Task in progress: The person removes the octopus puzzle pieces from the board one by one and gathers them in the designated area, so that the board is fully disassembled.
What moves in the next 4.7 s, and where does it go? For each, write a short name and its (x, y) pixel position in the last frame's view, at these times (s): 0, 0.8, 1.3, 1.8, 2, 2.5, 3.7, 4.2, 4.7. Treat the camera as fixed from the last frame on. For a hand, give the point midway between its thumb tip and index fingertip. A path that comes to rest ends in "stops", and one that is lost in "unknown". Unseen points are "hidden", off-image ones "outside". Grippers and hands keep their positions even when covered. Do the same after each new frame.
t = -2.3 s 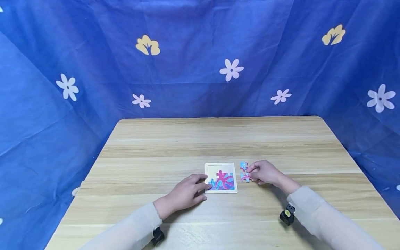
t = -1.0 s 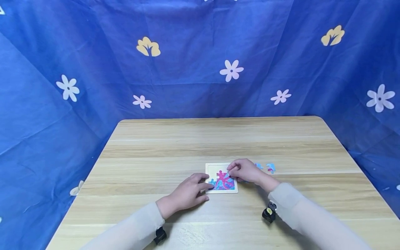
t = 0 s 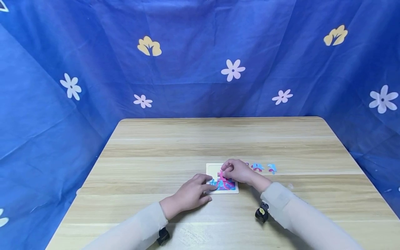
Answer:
pink puzzle piece: (222, 176) (229, 171) (242, 174) (252, 178) (256, 179) (259, 181) stops
right hand: (212, 174) (219, 167) (232, 170) (245, 175) (247, 176) (250, 177) (233, 173) (222, 172) (221, 174)

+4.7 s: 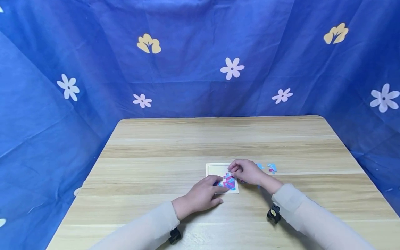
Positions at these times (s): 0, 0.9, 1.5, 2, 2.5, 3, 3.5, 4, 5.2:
light blue puzzle piece with pink stripe: (229, 176) (231, 172) (249, 169) (263, 172) (271, 179) (273, 180) (276, 181) stops
right hand: (220, 173) (223, 169) (242, 166) (255, 170) (262, 177) (266, 178) (265, 175) (247, 175) (206, 182)

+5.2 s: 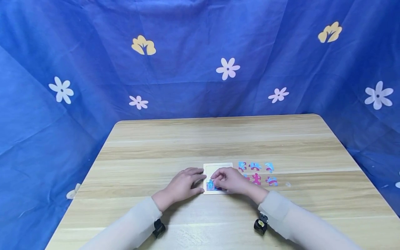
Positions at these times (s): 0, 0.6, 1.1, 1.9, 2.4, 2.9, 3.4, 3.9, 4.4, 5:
turquoise corner puzzle piece: (211, 185) (211, 186) (211, 185) (216, 179) (232, 179) (242, 189) (245, 194) stops
right hand: (203, 183) (201, 184) (202, 182) (208, 175) (225, 174) (233, 184) (235, 188) (231, 185) (217, 184) (212, 185)

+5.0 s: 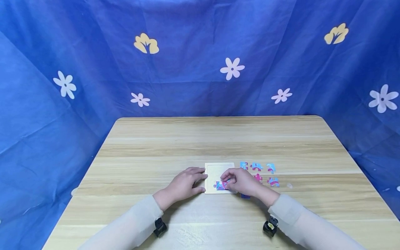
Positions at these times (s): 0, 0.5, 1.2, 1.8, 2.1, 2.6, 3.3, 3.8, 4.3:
blue and pink edge puzzle piece: (221, 185) (220, 185) (221, 185) (233, 182) (242, 184) (257, 193) (259, 195) stops
right hand: (213, 184) (213, 184) (213, 183) (226, 180) (234, 182) (247, 190) (250, 193) (243, 187) (226, 182)

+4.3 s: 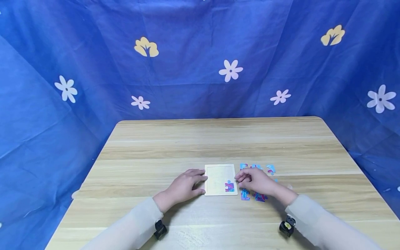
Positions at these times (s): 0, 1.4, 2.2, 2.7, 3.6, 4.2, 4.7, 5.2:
magenta and blue corner puzzle piece: (229, 187) (227, 186) (238, 182) (251, 183) (270, 192) (276, 197) stops
right hand: (227, 184) (218, 183) (229, 178) (243, 179) (261, 188) (265, 193) (266, 193) (255, 187)

